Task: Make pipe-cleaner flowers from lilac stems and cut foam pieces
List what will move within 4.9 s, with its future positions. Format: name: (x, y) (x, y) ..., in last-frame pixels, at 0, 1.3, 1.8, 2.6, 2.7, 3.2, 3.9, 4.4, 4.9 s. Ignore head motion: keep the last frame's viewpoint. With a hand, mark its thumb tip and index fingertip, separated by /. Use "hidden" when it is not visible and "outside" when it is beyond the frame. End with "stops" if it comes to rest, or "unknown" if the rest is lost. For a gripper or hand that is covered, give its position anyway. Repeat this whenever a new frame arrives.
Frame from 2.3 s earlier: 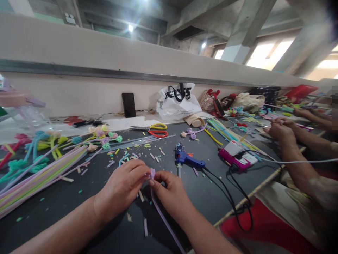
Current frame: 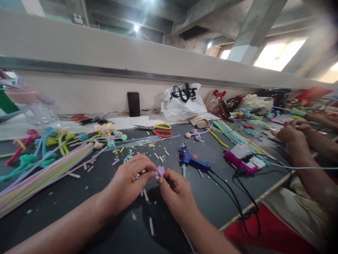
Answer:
lilac pipe-cleaner flower with stem: (160, 174) (158, 179) (170, 188) (163, 207) (161, 209) (158, 202) (156, 205) (157, 207) (157, 209)
left hand: (155, 171)/(157, 175) (152, 182)/(158, 185) (147, 173)/(154, 177) (154, 195)/(160, 198) (154, 197)/(160, 200) (152, 186)/(153, 191) (146, 196)/(148, 201) (148, 196)/(150, 199) (150, 199)/(157, 204)
right hand: (161, 177)/(161, 186) (161, 186)/(157, 186) (171, 189)/(164, 189) (162, 206)/(157, 213) (159, 207)/(155, 215) (159, 202)/(154, 206) (160, 205)/(153, 209) (157, 206)/(154, 214) (157, 207)/(154, 214)

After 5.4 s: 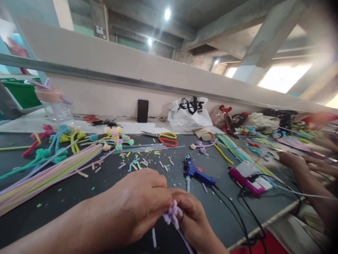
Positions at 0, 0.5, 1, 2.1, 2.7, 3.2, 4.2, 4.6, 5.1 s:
lilac pipe-cleaner flower with stem: (173, 214) (165, 213) (168, 210) (161, 216) (165, 218) (165, 220) (170, 213) (166, 219) (166, 221)
left hand: (164, 208)/(166, 216) (160, 205)/(159, 212) (162, 195)/(167, 205) (153, 209)/(163, 212) (158, 208)/(169, 213) (165, 206)/(167, 211) (167, 207)/(171, 208) (169, 210)/(169, 215) (162, 215)/(166, 218)
right hand: (173, 212)/(166, 215) (170, 210)/(162, 210) (174, 212)/(164, 209) (165, 211)/(159, 219) (167, 217)/(164, 225) (167, 220)/(163, 230) (170, 212)/(166, 220) (169, 219)/(163, 224) (169, 220)/(162, 226)

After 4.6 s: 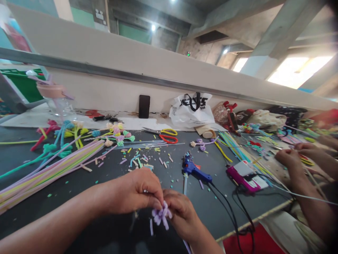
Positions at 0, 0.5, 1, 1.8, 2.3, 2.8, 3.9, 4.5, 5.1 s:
lilac pipe-cleaner flower with stem: (162, 214) (162, 216) (160, 210) (162, 207) (161, 205) (157, 206) (159, 188) (158, 191) (159, 191)
left hand: (165, 207)/(165, 210) (159, 210)/(162, 214) (155, 200)/(154, 210) (154, 192)/(158, 195) (156, 193)/(156, 202) (147, 200)/(149, 205) (156, 184)/(155, 192) (158, 189)/(158, 193) (156, 189)/(155, 195)
right hand: (165, 214)/(159, 218) (164, 216)/(158, 220) (163, 214)/(158, 215) (164, 208)/(159, 213) (168, 202)/(160, 202) (164, 204)/(155, 207) (165, 191)/(161, 193) (160, 190)/(161, 199) (160, 191)/(162, 200)

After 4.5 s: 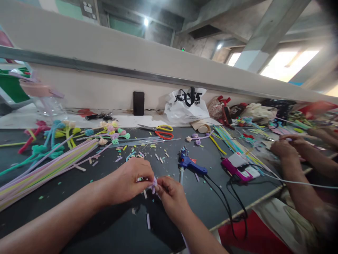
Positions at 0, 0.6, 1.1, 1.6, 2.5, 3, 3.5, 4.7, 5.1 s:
lilac pipe-cleaner flower with stem: (154, 186) (154, 185) (156, 185) (164, 186) (163, 183) (163, 183) (165, 183) (166, 184) (165, 170)
left hand: (153, 183)/(153, 188) (151, 184)/(150, 190) (152, 185)/(152, 192) (155, 183)/(159, 189) (156, 184)/(159, 188) (158, 186)/(161, 190) (159, 192)/(166, 192) (157, 183)/(160, 189) (157, 174)/(157, 171)
right hand: (156, 185)/(157, 194) (156, 185)/(158, 195) (157, 184)/(157, 192) (168, 187)/(162, 186) (165, 185)/(161, 188) (164, 185)/(161, 189) (166, 186)/(162, 190) (168, 190)/(164, 196) (165, 173)/(163, 177)

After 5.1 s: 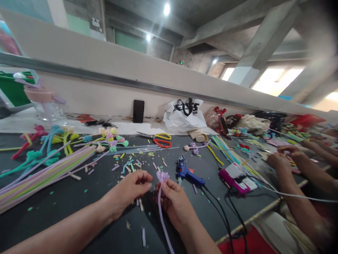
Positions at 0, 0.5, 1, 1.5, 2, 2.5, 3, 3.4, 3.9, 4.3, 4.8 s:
lilac pipe-cleaner flower with stem: (162, 181) (157, 183) (164, 179) (164, 184) (161, 186) (159, 184) (152, 174) (140, 162) (149, 159) (140, 165) (130, 159)
left hand: (154, 184)/(154, 181) (157, 184)/(155, 190) (157, 184)/(154, 186) (156, 183)/(157, 182) (154, 185)/(156, 181) (163, 191)/(164, 197) (152, 178)/(160, 181) (141, 162)/(147, 168) (150, 160)/(153, 167) (148, 176)/(147, 173) (139, 166)/(136, 172)
right hand: (162, 183)/(161, 187) (158, 188)/(158, 193) (162, 183)/(159, 187) (165, 190)/(162, 198) (162, 192)/(159, 200) (161, 192)/(157, 200) unknown

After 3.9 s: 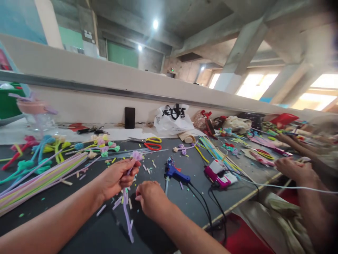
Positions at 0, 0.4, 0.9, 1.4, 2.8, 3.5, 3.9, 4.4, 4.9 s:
lilac pipe-cleaner flower with stem: (136, 159) (128, 165) (120, 161) (122, 162) (123, 167) (134, 175) (130, 171) stops
blue hot glue gun: (175, 173) (175, 173) (175, 173) (175, 173) (175, 173) (175, 173) (175, 173) (173, 168) (179, 179)
left hand: (137, 160)/(139, 166) (135, 174)/(134, 172) (127, 166)/(125, 172) (128, 166)/(124, 174) (124, 168)/(127, 172) (133, 176)/(135, 185) (130, 175)/(134, 181) (129, 176)/(132, 179) (130, 176)/(134, 178)
right hand: (138, 199)/(137, 198) (140, 177)/(140, 175) (126, 171)/(131, 163) (129, 177)/(130, 182) (136, 180)/(138, 180) (142, 165)/(141, 169) (153, 172)/(148, 165) (181, 176)/(178, 164) (171, 182)/(164, 178)

